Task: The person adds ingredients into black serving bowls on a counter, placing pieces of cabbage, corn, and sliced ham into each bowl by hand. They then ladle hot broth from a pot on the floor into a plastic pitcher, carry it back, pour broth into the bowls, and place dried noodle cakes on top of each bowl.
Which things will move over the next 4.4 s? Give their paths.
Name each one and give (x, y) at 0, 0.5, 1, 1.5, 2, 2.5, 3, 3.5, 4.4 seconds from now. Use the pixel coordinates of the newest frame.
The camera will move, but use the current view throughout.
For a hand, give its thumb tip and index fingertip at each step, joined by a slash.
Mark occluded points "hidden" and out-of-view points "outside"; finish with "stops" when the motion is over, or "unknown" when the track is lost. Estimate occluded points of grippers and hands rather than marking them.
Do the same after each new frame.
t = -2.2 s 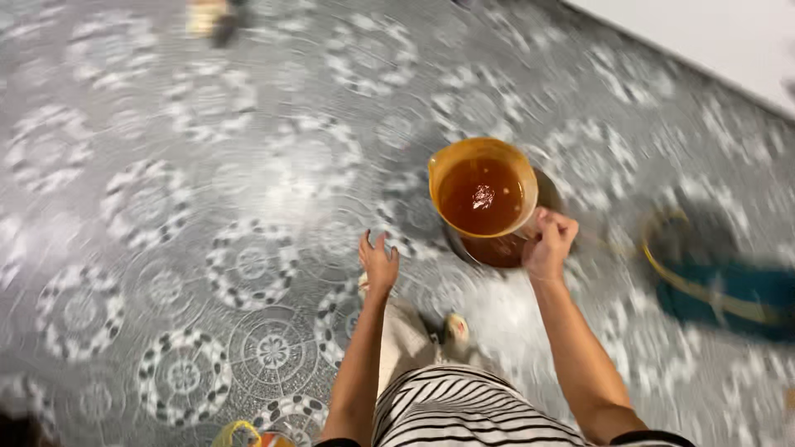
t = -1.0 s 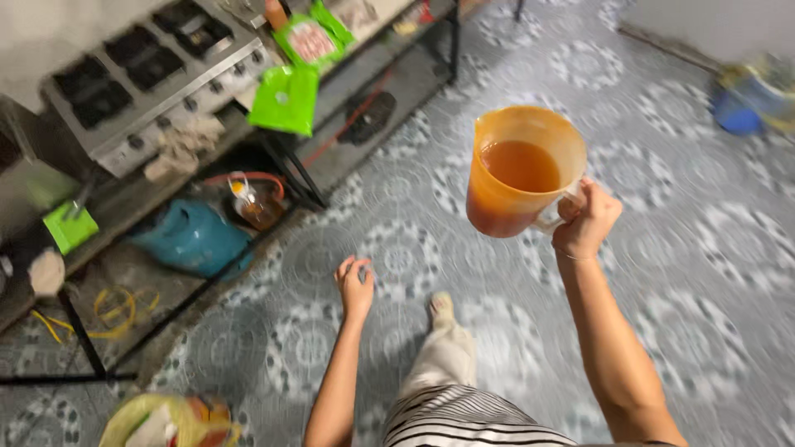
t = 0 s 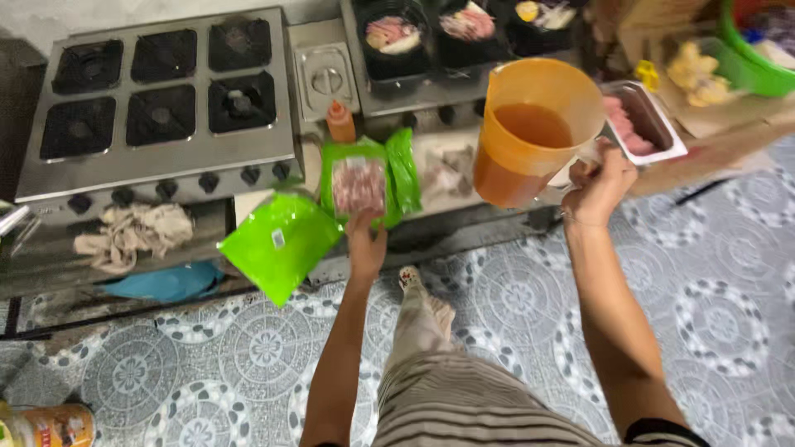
orange plastic pitcher: (534, 132) (473, 65) (457, 70) (458, 70) (458, 69) (461, 73) (461, 72) (461, 72) (510, 32)
left hand: (381, 222)/(379, 211) (404, 163)/(401, 158) (411, 164)/(410, 160) (412, 166)/(413, 164) (412, 168)/(413, 166) (412, 169)/(413, 167) (414, 170)/(414, 166) (414, 169)/(414, 166) (429, 163)/(431, 161)
right hand: (615, 141)/(605, 149) (518, 53)/(516, 67) (486, 50)/(493, 64) (477, 54)/(483, 64) (475, 51)/(482, 62) (472, 50)/(482, 65) (469, 48)/(483, 63) (465, 47)/(477, 62) (548, 14)/(556, 37)

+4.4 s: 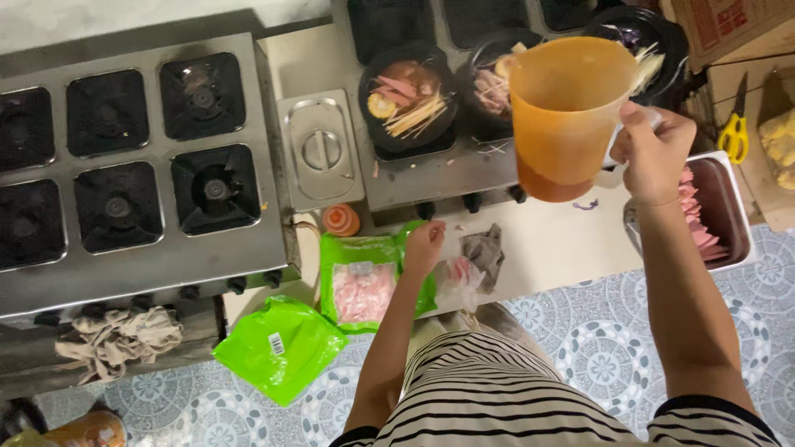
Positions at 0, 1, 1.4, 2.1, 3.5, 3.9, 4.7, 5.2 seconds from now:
orange plastic pitcher: (566, 117) (587, 122) (590, 121) (600, 122) (592, 114) (703, 69) (716, 62) (719, 62)
left hand: (443, 230)/(445, 225) (501, 213)/(496, 206) (507, 212)/(501, 209) (513, 208)/(503, 191) (502, 222)/(496, 205) (508, 197)/(487, 187) (499, 193)/(485, 188) (497, 190)/(480, 179)
right hand: (627, 108)/(631, 139) (602, 94)/(621, 103) (599, 90)/(620, 100) (601, 90)/(621, 99) (649, 99)/(640, 117) (786, 50)/(779, 87) (710, 32)/(733, 39) (695, 30)/(724, 30)

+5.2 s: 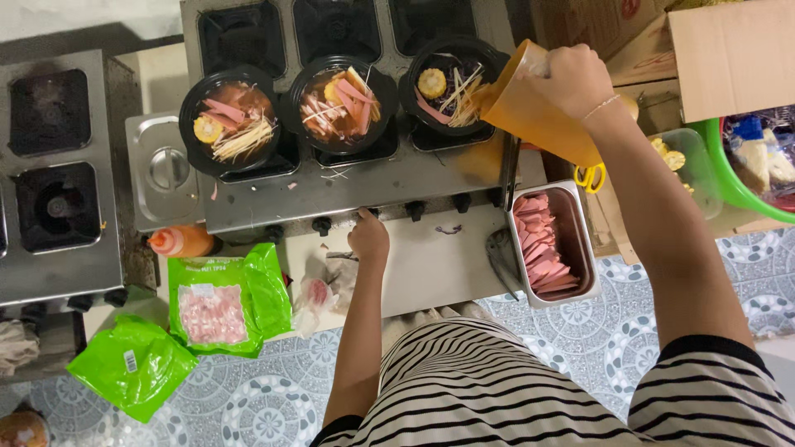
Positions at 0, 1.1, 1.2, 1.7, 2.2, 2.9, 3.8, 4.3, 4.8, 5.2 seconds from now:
orange plastic pitcher: (549, 106) (560, 78) (557, 71) (563, 65) (449, 238) outside outside outside outside outside
left hand: (375, 218)/(359, 206) (379, 223)/(365, 210) (382, 225)/(369, 212) (382, 221)/(371, 207) (369, 270)/(369, 260) outside outside outside outside outside
right hand: (519, 74)/(554, 74) (484, 79)/(514, 69) (479, 79)/(507, 68) (497, 91)/(519, 95) (502, 262)/(497, 275) outside outside outside outside outside

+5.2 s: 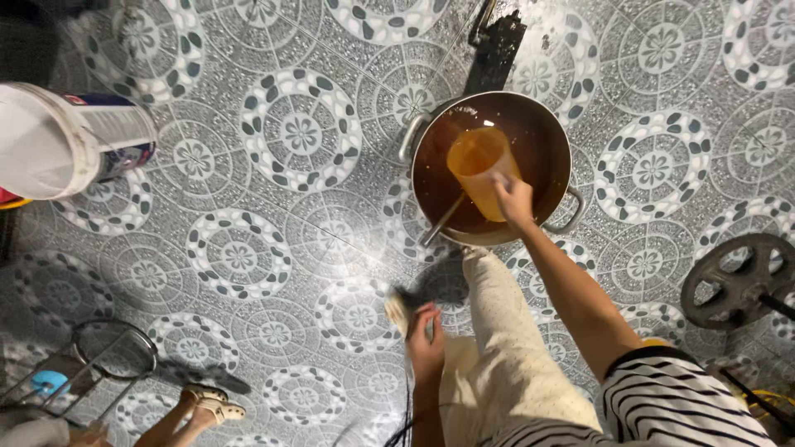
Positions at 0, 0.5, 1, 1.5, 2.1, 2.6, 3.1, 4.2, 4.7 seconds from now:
orange plastic pitcher: (484, 171) (575, 319) outside outside outside outside outside outside outside
left hand: (437, 317)/(437, 311) (398, 339)/(401, 330) outside outside outside outside stops
right hand: (486, 164)/(490, 161) (588, 357)/(572, 357) outside outside outside outside outside outside outside

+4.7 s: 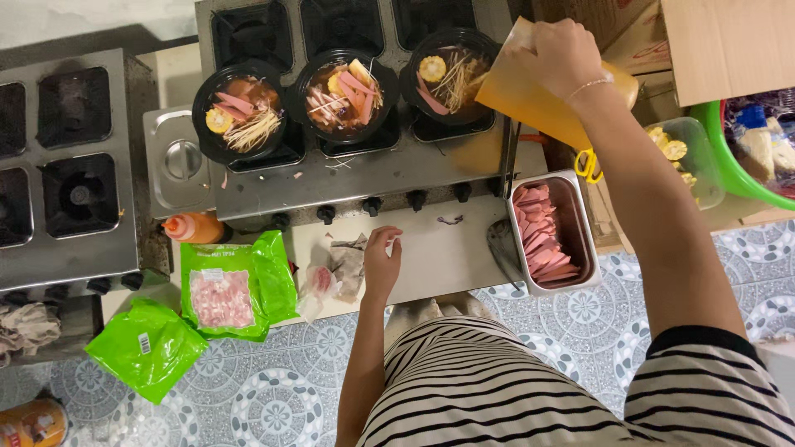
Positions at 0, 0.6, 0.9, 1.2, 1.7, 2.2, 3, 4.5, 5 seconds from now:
orange plastic pitcher: (553, 84) (524, 123) (450, 221) (402, 262) (370, 274) stops
metal pot gripper: (504, 250) (504, 250) (504, 250) (504, 250) (504, 250) (504, 250) (446, 245) (442, 168) (443, 163)
black bowl with corn, ham and mushrooms: (452, 77) (452, 77) (452, 77) (452, 77) (452, 77) (452, 77) (452, 77) (434, 97) (434, 97)
left hand: (397, 240)/(400, 233) (374, 253)/(374, 246) (340, 287)/(332, 275) (347, 298)/(325, 270) (394, 345)/(393, 343) (491, 287)/(480, 285) (475, 281)/(474, 278) (439, 266)/(431, 241) (428, 266)/(421, 243)
right hand: (516, 46)/(541, 47) (602, 131)/(589, 142) (513, 235)/(504, 245) (462, 271)/(455, 264) (473, 355)/(479, 341) outside (469, 249)/(450, 250) (434, 155)/(436, 173) (435, 151)/(440, 174)

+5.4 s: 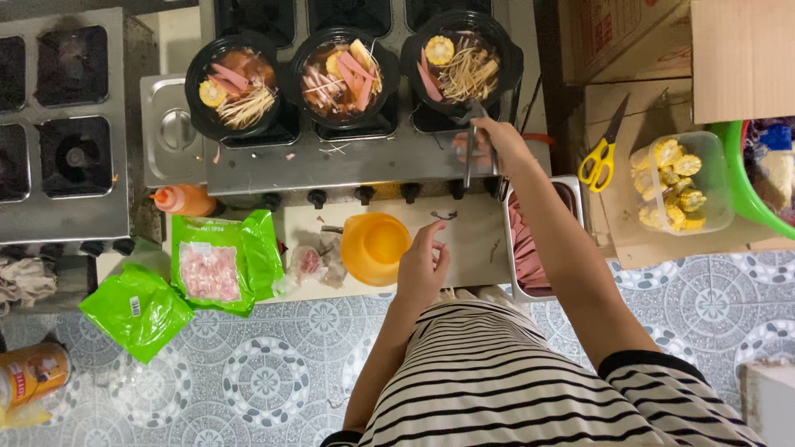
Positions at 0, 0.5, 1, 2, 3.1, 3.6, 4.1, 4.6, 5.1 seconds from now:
orange plastic pitcher: (375, 248) (375, 248) (375, 248) (375, 248) (406, 276) stops
metal pot gripper: (479, 143) (490, 146) (445, 230) stops
left hand: (446, 249)/(443, 224) (450, 252)/(444, 226) (419, 257)/(412, 240) (282, 196)/(267, 195) (365, 193)/(365, 192) (366, 188)/(371, 189) (342, 235)/(348, 230) (317, 244)/(321, 235) (587, 242)/(580, 242)
right hand: (477, 121)/(485, 139) (484, 141)/(484, 154) (445, 244)/(455, 235) (444, 269)/(442, 259) (441, 310)/(440, 307) (453, 231)/(458, 227) (459, 201)/(464, 190) (450, 195)/(454, 191) (655, 252)/(651, 248)

